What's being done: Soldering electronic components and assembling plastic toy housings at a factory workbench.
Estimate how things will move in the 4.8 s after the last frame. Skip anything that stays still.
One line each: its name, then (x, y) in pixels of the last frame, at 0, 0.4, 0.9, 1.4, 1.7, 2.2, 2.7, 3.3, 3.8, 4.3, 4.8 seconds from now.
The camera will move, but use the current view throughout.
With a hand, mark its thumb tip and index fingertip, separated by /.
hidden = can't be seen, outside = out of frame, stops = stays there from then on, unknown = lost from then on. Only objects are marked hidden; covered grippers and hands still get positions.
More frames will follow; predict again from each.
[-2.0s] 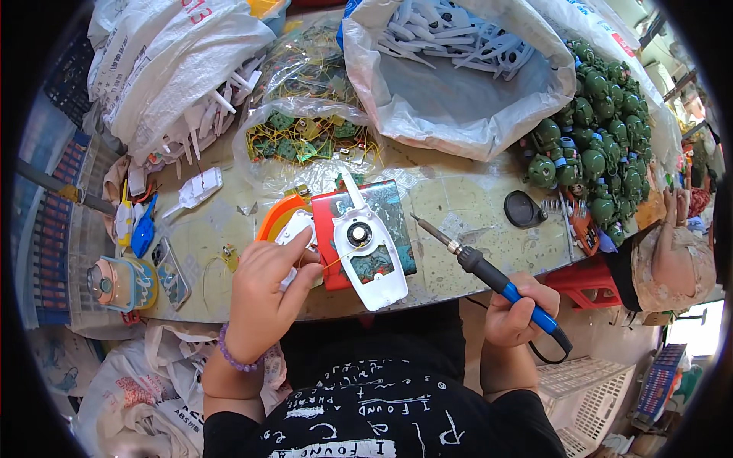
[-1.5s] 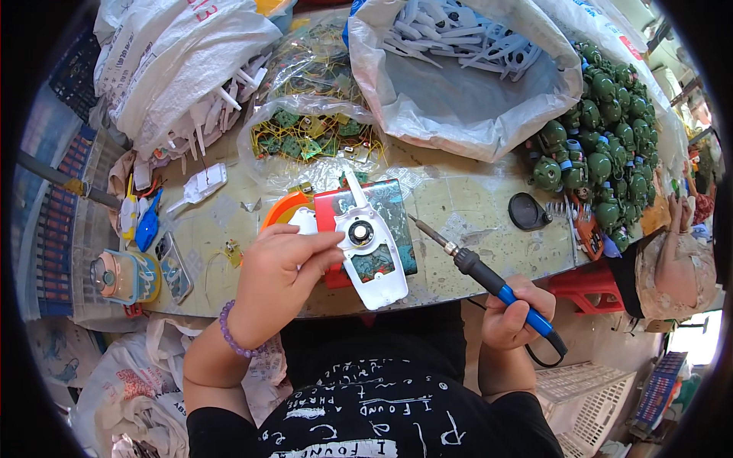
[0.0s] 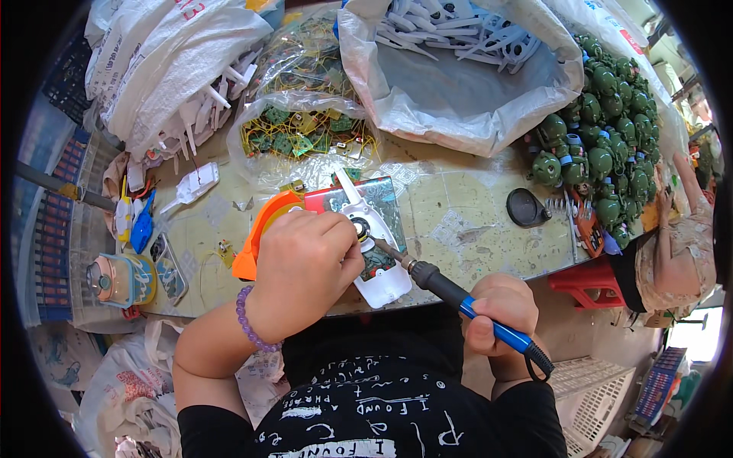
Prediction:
blue and black soldering iron: (456, 297) (448, 295) (553, 282) (627, 223) (587, 206) (586, 214) stops
white toy front shell with speaker: (372, 246) (372, 246) (372, 246) (372, 246) (372, 246) (357, 244) (353, 251) (355, 253) (304, 256) (288, 255) (274, 254)
white toy back shell: (288, 243) (288, 243) (288, 243) (288, 243) (288, 243) (288, 243) (288, 243) (288, 244) (285, 257) (296, 265) (309, 252)
small circuit board with yellow wires: hidden hidden hidden hidden (310, 288) (310, 288) (306, 280) (300, 281) (266, 268) (277, 262) hidden
left hand: (343, 247)/(341, 248) (345, 248)/(344, 247) (356, 248)/(350, 247) (338, 249)/(334, 234) (251, 286)/(252, 262) (246, 286)/(254, 304) (320, 297)/(309, 286) (304, 298)/(294, 290) (260, 278)/(255, 261) (288, 285)/(312, 307) (284, 285)/(311, 308)
right hand: (462, 325)/(475, 305) (454, 313)/(458, 300) (572, 310)/(576, 290) (651, 217)/(645, 218) (598, 194)/(594, 194) (367, 221)/(373, 197) (328, 204)/(333, 166) (323, 199)/(329, 170) (258, 210)/(269, 199) (246, 224)/(255, 214) (316, 330)/(299, 313)

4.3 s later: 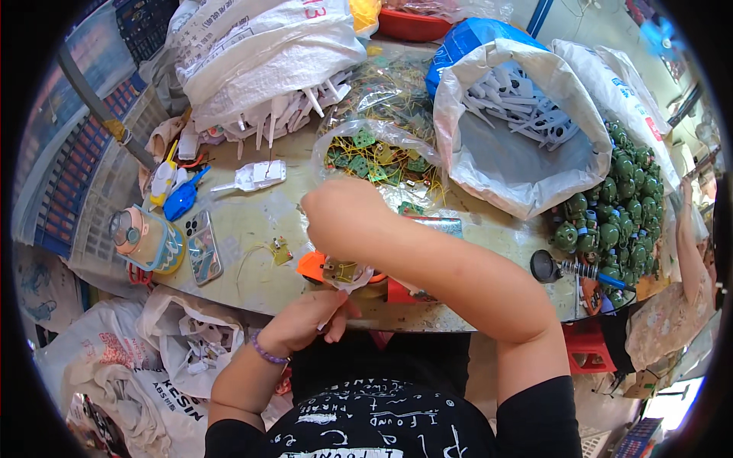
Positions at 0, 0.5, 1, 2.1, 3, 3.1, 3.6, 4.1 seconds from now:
white toy front shell with speaker: (368, 265) (350, 262) (174, 321) hidden hidden hidden hidden hidden
white toy back shell: (349, 278) (373, 267) (159, 318) hidden hidden hidden hidden hidden
white toy back shell: hidden hidden hidden (273, 122) (344, 239) (359, 249) (369, 260) (388, 261)
small circuit board with yellow wires: hidden hidden hidden hidden hidden (403, 154) (436, 210) (410, 248)
left hand: (343, 294)/(357, 319) (340, 293)/(364, 318) (200, 319)/(219, 318) (272, 136)/(269, 144) (328, 308)/(333, 283) (327, 306)/(333, 287) (386, 328)/(381, 299) (391, 256)/(395, 231)
right hand: (323, 228)/(330, 222) (364, 339)/(356, 320) (632, 447)/outside (563, 283)/(524, 295) (412, 151)/(414, 148) (405, 158)/(407, 149) (440, 206)/(432, 189) (427, 248)/(419, 228)

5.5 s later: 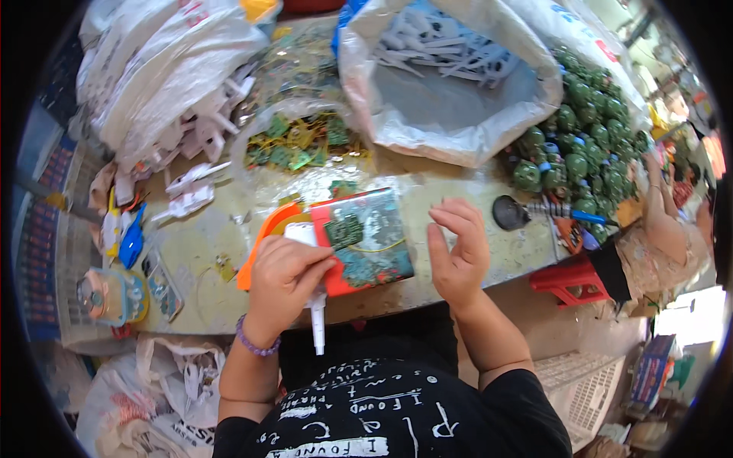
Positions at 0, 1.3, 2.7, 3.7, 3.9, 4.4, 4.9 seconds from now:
blue and black soldering iron: (566, 212) (440, 319) (391, 318) (443, 303) (444, 300) (439, 302) (433, 295)
left hand: (329, 264)/(326, 257) (318, 265)/(316, 260) (321, 262)/(320, 257) (310, 279)/(305, 262) (319, 270)/(315, 260) (326, 256)/(328, 244) (326, 255)/(323, 249)
right hand: (420, 230)/(425, 215) (446, 344)/(462, 336) (393, 347)/(402, 338) (449, 336)/(463, 320) (458, 333)/(468, 316) (442, 325)/(460, 316) (438, 321)/(454, 309)

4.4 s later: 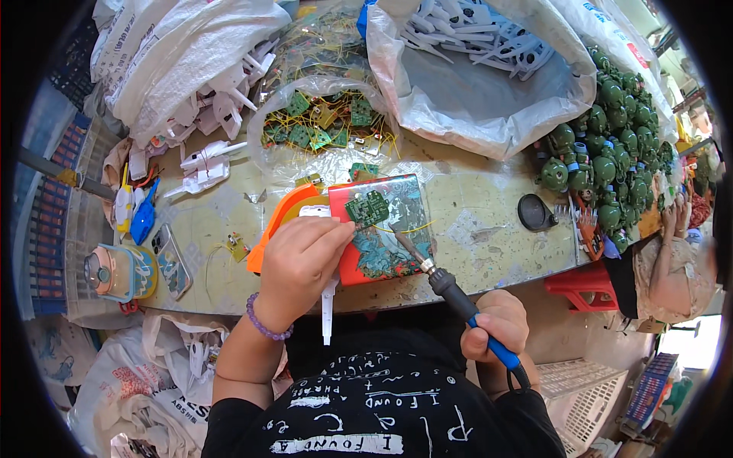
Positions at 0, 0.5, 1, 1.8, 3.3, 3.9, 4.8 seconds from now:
blue and black soldering iron: (460, 302) (455, 295) (426, 299) (441, 302) (594, 220) (591, 220) (585, 290)
right hand: (460, 326)/(480, 319) (455, 322)/(475, 311) (423, 327)/(439, 315) (440, 327)/(458, 316) (604, 215)/(602, 216) (594, 231)/(602, 231) (608, 317)/(608, 308)

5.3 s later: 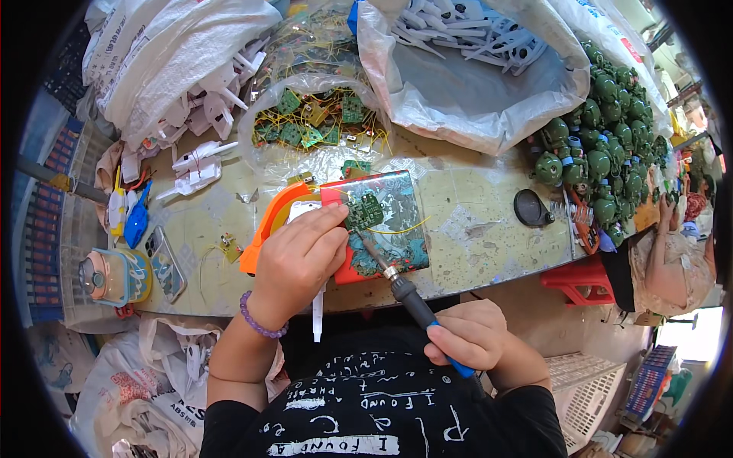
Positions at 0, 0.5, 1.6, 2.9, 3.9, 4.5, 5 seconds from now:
blue and black soldering iron: (418, 308) (412, 308) (631, 258) (588, 218) stops
small circuit board with yellow wires: (363, 212) (363, 212) (354, 213) (360, 221) (286, 219) (271, 226) (268, 242)
white toy front shell with speaker: hidden hidden hidden hidden (364, 231) (326, 210) (326, 210)
left hand: (339, 238)/(340, 231) (341, 241)/(341, 232) (333, 240)/(335, 230) (339, 249)/(341, 235) (293, 238)/(276, 190) (283, 237)/(261, 203) (281, 244)/(258, 209)
right hand: (423, 346)/(430, 333) (416, 347)/(425, 332) (650, 272)/(639, 270) (485, 61)/(484, 57) (421, 254)/(396, 242) (330, 268)/(295, 261) (314, 261)/(298, 250)

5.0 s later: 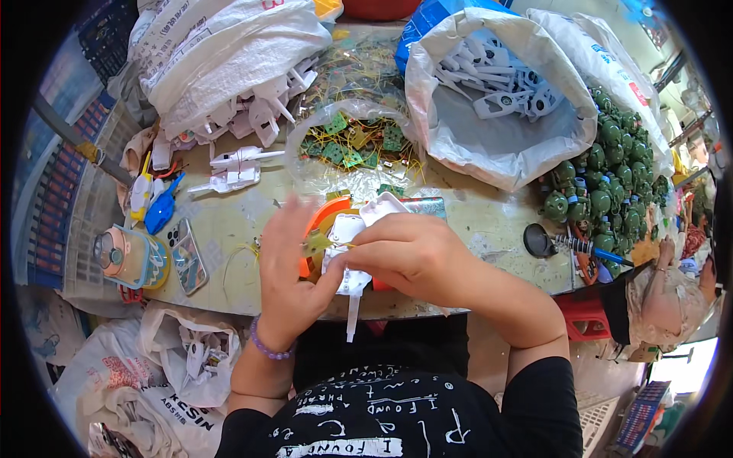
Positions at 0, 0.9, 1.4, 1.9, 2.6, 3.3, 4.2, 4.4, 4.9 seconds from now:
blue and black soldering iron: (588, 248) (588, 248) (588, 248) (588, 248) (588, 244) (509, 313) (477, 308) (474, 306) (469, 309)
white toy front shell with speaker: (387, 214) (400, 239) (432, 267) (414, 253) stops
left hand: (328, 248)/(314, 213) (352, 254)/(357, 237) (328, 233)/(332, 222) (369, 246)/(372, 237) (363, 252)/(367, 244) (392, 247)/(389, 244) stops
right hand: (362, 264)/(353, 252) (407, 259)/(411, 235) (444, 253)/(438, 246) (409, 281)/(408, 254) (602, 242)/(597, 243) (513, 335)/(527, 324) (472, 332)/(489, 324) (470, 329)/(486, 322) (460, 337)/(476, 330)

